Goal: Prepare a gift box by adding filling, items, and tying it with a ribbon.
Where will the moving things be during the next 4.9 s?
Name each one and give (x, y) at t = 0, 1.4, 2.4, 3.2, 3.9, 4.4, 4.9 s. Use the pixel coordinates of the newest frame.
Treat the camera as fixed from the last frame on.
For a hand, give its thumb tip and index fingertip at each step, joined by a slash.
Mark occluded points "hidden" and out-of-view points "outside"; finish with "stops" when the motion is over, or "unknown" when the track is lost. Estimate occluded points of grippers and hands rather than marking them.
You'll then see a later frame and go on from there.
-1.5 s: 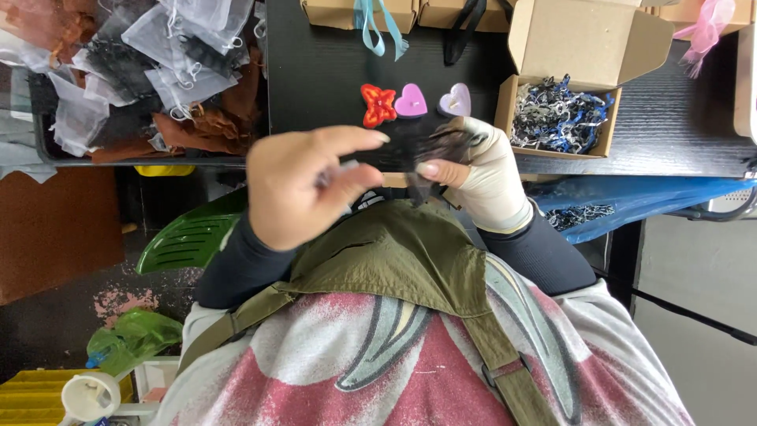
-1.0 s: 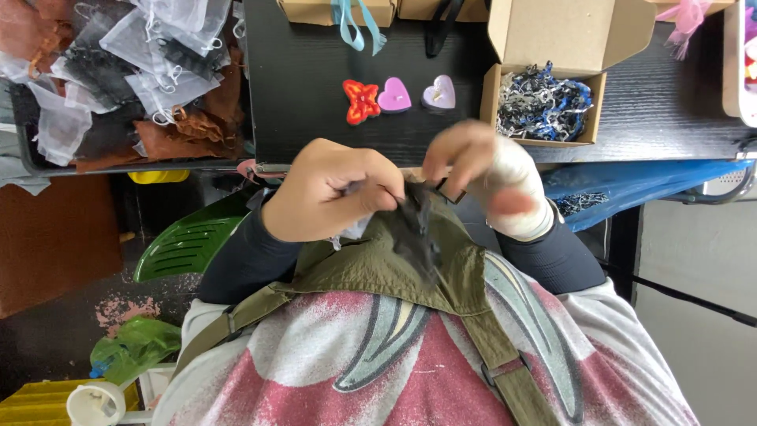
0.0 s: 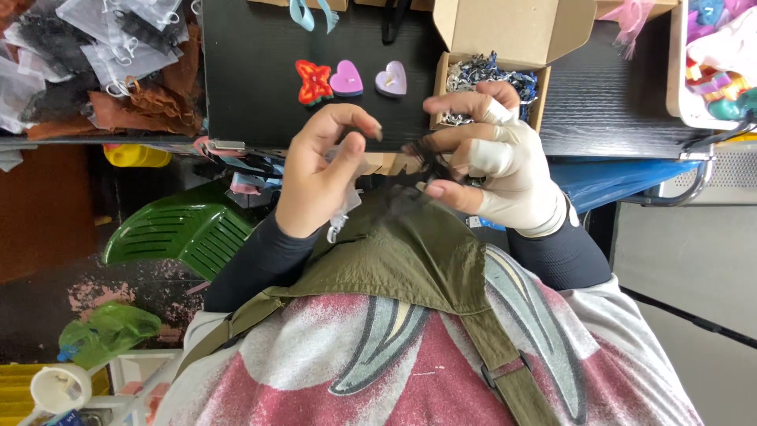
red butterfly candle: (313, 82) (334, 101) (489, 153) (502, 125) (498, 150) (530, 125) (488, 154)
black organza pouch: (408, 189) (270, 163) (437, 137) (457, 134) (460, 193) (467, 190) (437, 187)
white organza pouch: (343, 211) hidden hidden (416, 154) (426, 146) hidden hidden
left hand: (365, 143)/(369, 129) (296, 154)/(274, 133) (416, 133)/(455, 103) (456, 168)/(468, 104) (462, 174)/(458, 129) (449, 181)/(450, 172) (466, 155)/(451, 127)
right hand: (426, 196)/(471, 181) (321, 132)/(331, 75) (462, 189)/(506, 137) (487, 151)/(529, 92) (477, 170)/(525, 131) (516, 176)/(560, 117) (470, 201)/(513, 146)

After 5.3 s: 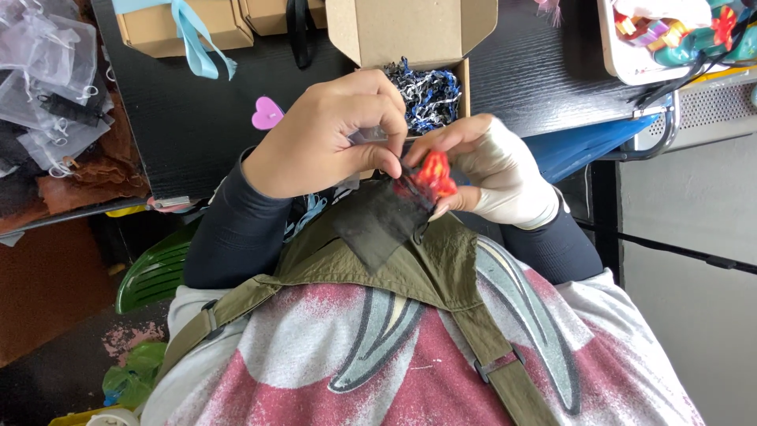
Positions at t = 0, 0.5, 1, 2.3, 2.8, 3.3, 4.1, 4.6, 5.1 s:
red butterfly candle: (431, 176) (452, 152) (428, 174) (438, 184) (418, 181) (402, 196) (432, 198) (452, 154) (419, 146)
black organza pouch: (382, 220) (406, 193) (420, 218) (441, 184) (429, 171) (410, 181) (434, 190) (463, 146) (414, 144)
white organza pouch: hidden (340, 202) (359, 224) hidden (377, 199) (378, 208) (385, 190) (393, 202) (363, 187)
left hand: (404, 179)/(390, 149) (380, 141)/(406, 155) (400, 179)/(434, 180) (407, 164)/(422, 155) (396, 131)/(419, 137) (395, 128)/(411, 136) (383, 126)/(410, 141) (436, 171)/(437, 139) (408, 147)/(399, 129)
right hand: (444, 209)/(446, 149) (454, 188)/(466, 123) (434, 201)/(438, 165) (443, 217)/(472, 188) (487, 171)/(483, 162) (438, 176)/(466, 148) (546, 225)/(564, 214) (552, 144)/(578, 130) (410, 164)/(406, 116)

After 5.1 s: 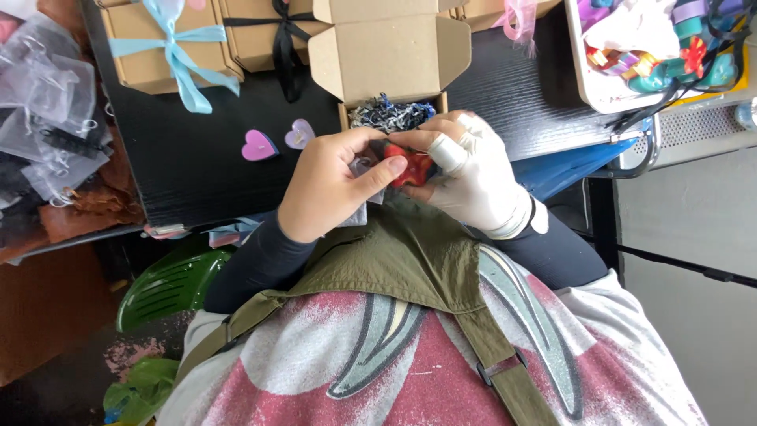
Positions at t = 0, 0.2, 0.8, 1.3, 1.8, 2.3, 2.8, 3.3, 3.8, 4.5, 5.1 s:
red butterfly candle: (409, 166) (422, 122) (374, 114) (370, 118) stops
pink heart candle: (258, 146) (258, 146) (258, 146) (258, 146) (258, 146) (258, 146) (260, 143) (399, 174) (396, 214) (414, 200) (430, 208)
black organza pouch: (405, 163) (420, 123) (375, 114) (372, 119) (370, 118) stops
white organza pouch: (358, 204) (341, 166) hidden hidden hidden (265, 157) (263, 173) (377, 187) (345, 179) (365, 174) (378, 167)
white organza pouch: hidden hidden hidden hidden hidden hidden hidden hidden (322, 142) (285, 143) (334, 166)
left hand: (401, 165)/(393, 147) (384, 156)/(361, 131) (377, 172)/(372, 163) (375, 166)/(370, 161) (377, 172)/(370, 152) (299, 152)/(251, 109) (307, 165)/(272, 121) (423, 217)/(413, 123) (297, 108)/(318, 73) (221, 108)/(266, 128) (377, 185)/(362, 145)
right hand: (404, 180)/(398, 135) (417, 151)/(426, 103) (389, 147)/(388, 109) (392, 148)/(396, 112) (397, 139)/(393, 107) (438, 127)/(450, 105) (443, 141)/(457, 111) (417, 191)/(390, 125) (409, 239)/(389, 197) (412, 226)/(404, 182) (425, 210)/(409, 192)

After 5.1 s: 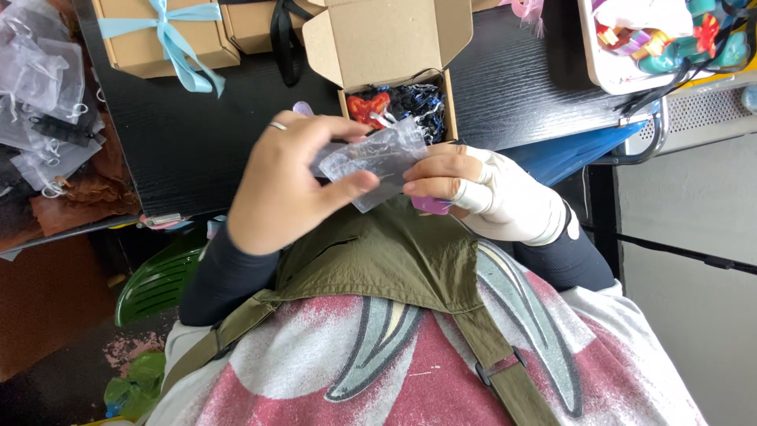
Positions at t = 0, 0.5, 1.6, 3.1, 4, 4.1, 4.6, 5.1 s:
pink heart candle: (431, 204) (432, 190) (431, 189) (457, 203) (400, 157) (395, 154) (401, 179) (394, 200)
white organza pouch: (376, 162) (384, 133) (398, 151) (396, 176) (386, 156) (387, 154) (403, 163) (407, 186)
white organza pouch: (331, 162) (348, 170) hidden hidden hidden hidden hidden hidden
left hand: (376, 181)/(359, 140) (388, 163)/(363, 165) (381, 183)/(382, 172) (405, 216)/(409, 171) (412, 177)/(393, 136) (410, 174)/(394, 129) (419, 191)/(407, 140) (372, 151)/(426, 140)
right hand: (425, 205)/(408, 186) (419, 206)/(422, 167) (421, 219)/(414, 173) (448, 223)/(446, 189) (407, 188)/(409, 155) (411, 179)/(407, 149) (426, 161)/(439, 151) (461, 168)/(483, 147)

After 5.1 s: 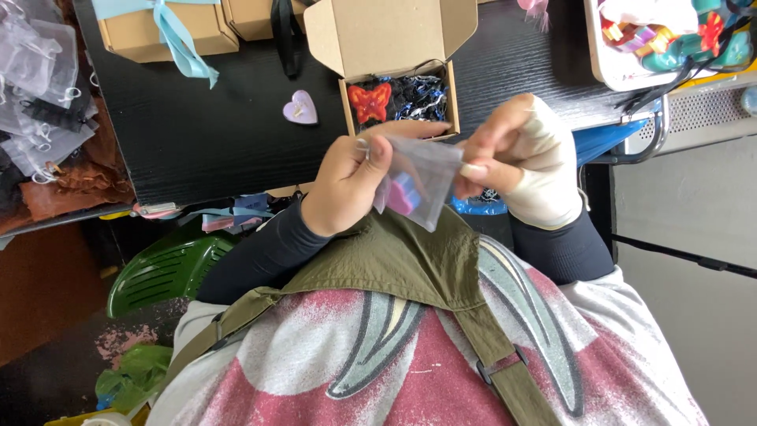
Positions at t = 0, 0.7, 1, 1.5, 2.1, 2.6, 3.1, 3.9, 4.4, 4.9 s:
pink heart candle: (402, 194) (408, 168) (410, 173) (459, 97) (435, 104) (434, 103) (428, 100) (434, 98) stops
lavender heart candle: (299, 108) (299, 108) (299, 108) (299, 108) (299, 108) (299, 108) (298, 110) (448, 157) (470, 179) (446, 171)
white organza pouch: (416, 180) (416, 163) (412, 165) (453, 96) (427, 95) (429, 94) (422, 94) (430, 93) stops
white organza pouch: hidden hidden hidden hidden hidden (289, 146) (289, 137) (328, 129) (363, 122) (383, 105)
left hand: (382, 142)/(436, 133) (378, 126)/(418, 114) (385, 135)/(411, 108) (412, 164)/(401, 137) (385, 163)/(400, 151) (328, 141)/(292, 90) (322, 126)/(292, 91) (450, 193)/(443, 123) (402, 135)/(357, 48) (383, 121)/(348, 40)
right hand: (471, 162)/(494, 142) (477, 166)/(498, 123) (410, 182)/(417, 146) (480, 90)/(458, 81) (435, 103)/(421, 50) (437, 113)/(438, 87) (433, 105)/(448, 56) (478, 171)/(457, 106) (450, 214)/(441, 159) (421, 213)/(417, 151)

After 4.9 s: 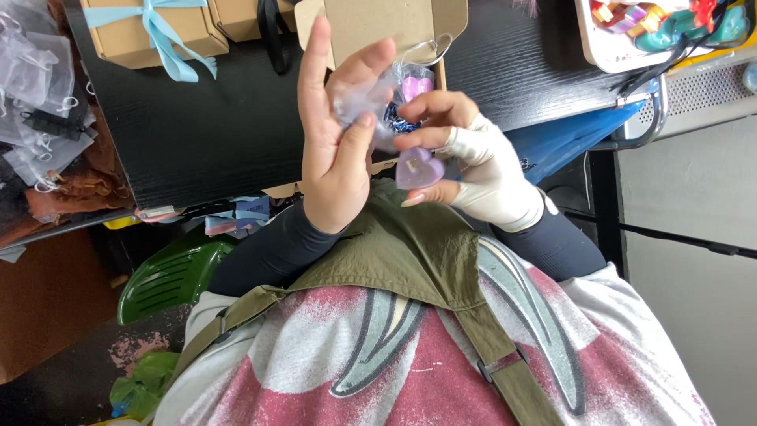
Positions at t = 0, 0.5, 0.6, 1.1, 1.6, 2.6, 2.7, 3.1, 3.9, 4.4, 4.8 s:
lavender heart candle: (418, 169) (402, 170) (413, 178) (426, 174) (410, 202) (442, 198) (441, 200) (466, 185) (464, 165) (418, 156) (404, 160)
white organza pouch: (362, 104) (355, 100) (372, 137) (375, 142) (384, 164) (403, 228) (406, 225) (412, 199) (407, 162) (396, 159) (402, 164)
left hand: (364, 120)/(321, 39) (364, 131)/(300, 49) (360, 140)/(293, 60) (382, 143)/(343, 83) (372, 161)/(375, 130) (402, 231)/(404, 179) (404, 236)/(394, 197) (404, 224)/(399, 141) (408, 173)/(398, 136) (424, 183)/(405, 145) (428, 189)/(414, 144)
right hand: (406, 211)/(399, 149) (392, 192)/(393, 147) (402, 207)/(401, 153) (412, 205)/(408, 150) (401, 222)/(400, 177) (446, 238)/(425, 190) (446, 237)/(426, 189) (462, 225)/(452, 170) (446, 217)/(460, 136) (410, 179)/(444, 148) (420, 196)/(419, 162)

